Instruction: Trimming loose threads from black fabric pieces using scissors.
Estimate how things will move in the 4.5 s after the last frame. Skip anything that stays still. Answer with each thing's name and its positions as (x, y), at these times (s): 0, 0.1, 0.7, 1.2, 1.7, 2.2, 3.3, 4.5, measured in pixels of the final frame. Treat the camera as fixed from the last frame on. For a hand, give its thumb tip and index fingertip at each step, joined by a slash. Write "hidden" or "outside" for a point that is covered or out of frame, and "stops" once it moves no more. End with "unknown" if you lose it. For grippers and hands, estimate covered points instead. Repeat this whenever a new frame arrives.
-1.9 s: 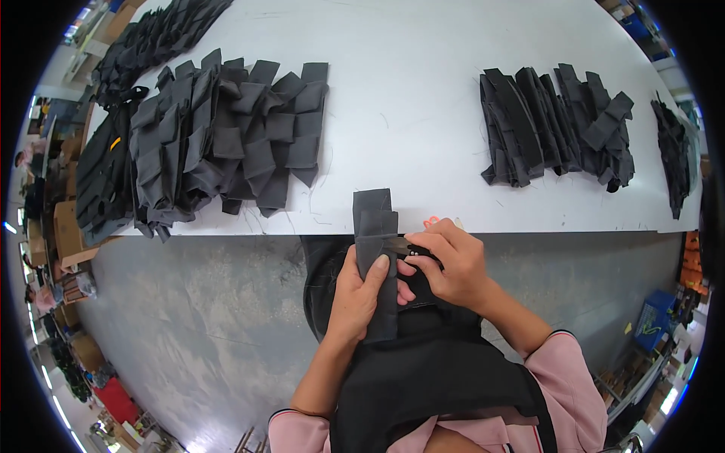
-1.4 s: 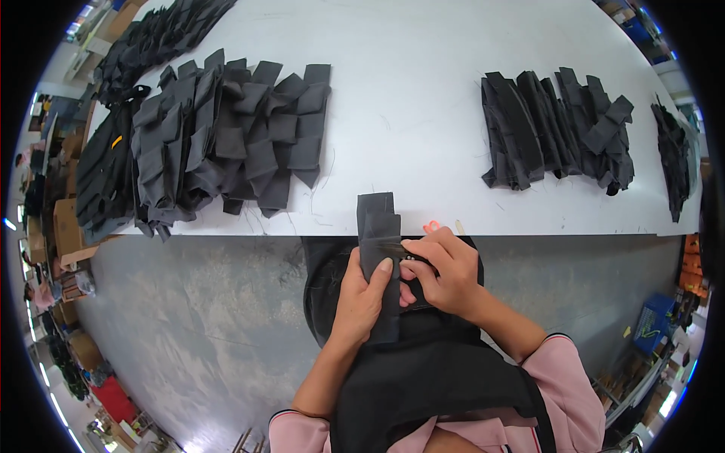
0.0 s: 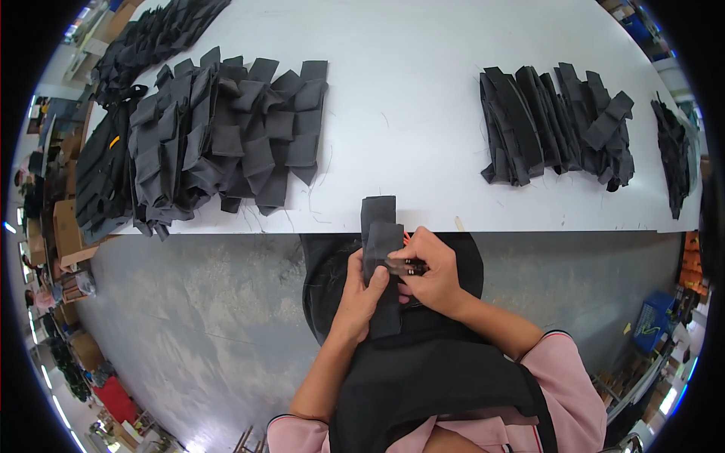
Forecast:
dark gray fabric strip with loops: (383, 263) (380, 262) (372, 258) (373, 257) (373, 259) (377, 259) (357, 246) (356, 247)
black thread snips with orange cord: (407, 267) (403, 286) (416, 236) (415, 239) (415, 240) (399, 245) (414, 262) (394, 267)
left hand: (385, 262)/(384, 254) (382, 260)/(376, 252) (380, 264)/(378, 249) (380, 265)/(377, 250) (379, 265)/(378, 251) (386, 268)/(381, 247) (349, 243)/(362, 234) (347, 256)/(357, 233)
right hand: (399, 264)/(400, 256) (397, 275)/(392, 268) (414, 243)/(416, 224) (417, 243)/(415, 226) (416, 243)/(416, 226) (401, 250)/(396, 229) (420, 267)/(413, 251) (400, 275)/(394, 255)

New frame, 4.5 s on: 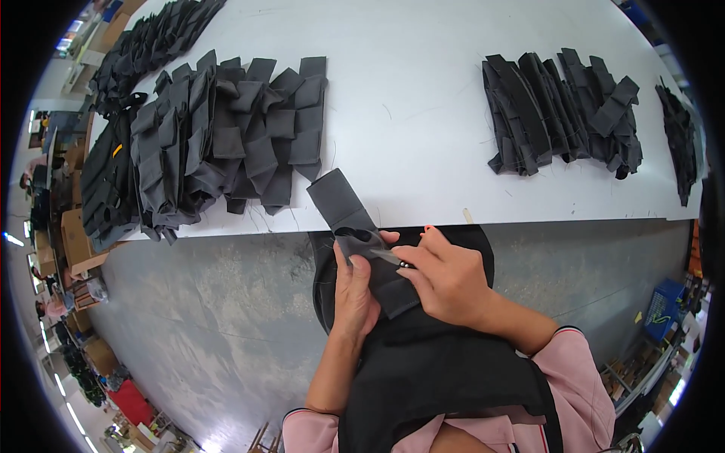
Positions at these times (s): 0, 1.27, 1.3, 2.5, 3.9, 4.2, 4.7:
dark gray fabric strip with loops: (362, 243) (381, 257) (382, 256) (388, 264) (391, 269) (392, 267) (383, 247)
black thread snips with orange cord: (402, 263) (401, 269) (399, 270) (410, 274) (414, 274) (411, 273) (383, 285)
left hand: (354, 254)/(364, 230) (386, 265)/(390, 263) (385, 266)/(388, 263) (396, 278)/(397, 271) (403, 282)/(401, 280) (404, 282)/(399, 279) (395, 266)/(380, 245)
right hand: (408, 271)/(401, 250) (412, 267)/(401, 252) (413, 275)/(402, 261) (416, 282)/(404, 268) (423, 281)/(409, 269) (419, 279)/(406, 267) (397, 271)/(379, 265)

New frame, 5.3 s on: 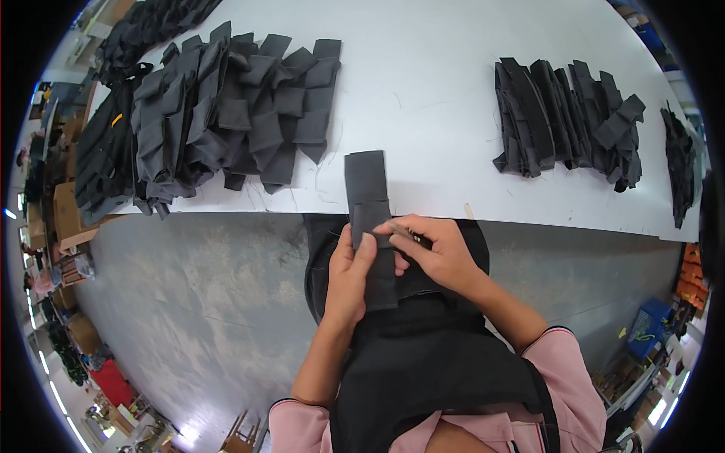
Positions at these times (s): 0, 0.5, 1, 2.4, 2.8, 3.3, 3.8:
dark gray fabric strip with loops: (373, 228) (339, 203) (355, 207) (349, 206) (342, 205) (341, 220) (347, 223)
black thread snips with orange cord: (411, 237) (417, 275) (410, 279) (407, 280) (394, 257) (401, 312) (400, 263)
left hand: (373, 234)/(380, 226) (330, 198)/(343, 191) (344, 200)/(359, 195) (331, 199)/(354, 194) (331, 202)/(351, 193) (326, 197)/(340, 197) (337, 200)/(348, 199)
right hand: (394, 245)/(381, 234) (417, 283)/(418, 263) (416, 286)/(411, 272) (407, 289)/(405, 274) (388, 266)/(386, 243) (403, 307)/(388, 294) (408, 270)/(397, 253)

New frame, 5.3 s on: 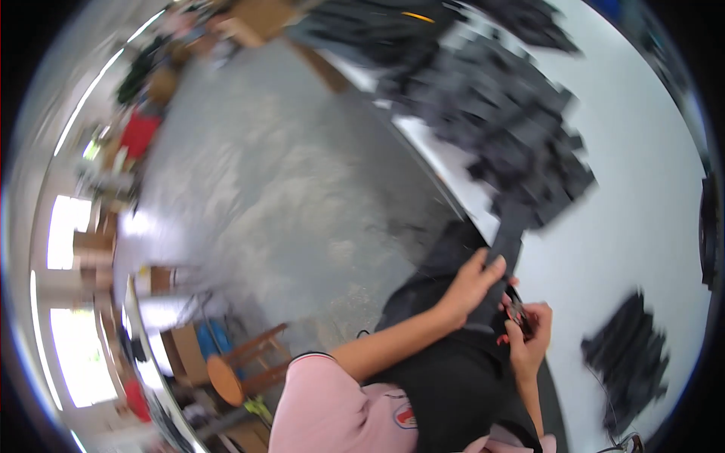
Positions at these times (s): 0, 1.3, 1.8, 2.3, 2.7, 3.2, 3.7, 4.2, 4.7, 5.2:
dark gray fabric strip with loops: (498, 263) (410, 256) (438, 255) (462, 266) (501, 259) (498, 270) (495, 309) (499, 329) (499, 329) (504, 307)
black thread snips with orange cord: (519, 316) hidden (473, 215) (512, 242) (544, 267) (534, 295) (525, 335) (519, 342) (518, 338) (485, 372)
left hand: (504, 259)/(506, 261) (417, 291)/(399, 246) (430, 276)/(419, 270) (479, 301)/(444, 283) (513, 275)/(507, 247) (510, 279)/(513, 255) (501, 321)/(510, 298) (501, 344)/(513, 322) (500, 345)/(511, 326) (525, 267)/(530, 272)
right hand: (507, 324)/(519, 311) (426, 270)/(412, 250) (453, 205)/(455, 209) (459, 225)/(453, 227) (524, 255)/(526, 241) (524, 297)/(541, 286) (518, 334)/(529, 326) (513, 349)/(524, 338) (510, 346)/(522, 334) (481, 368)/(501, 351)

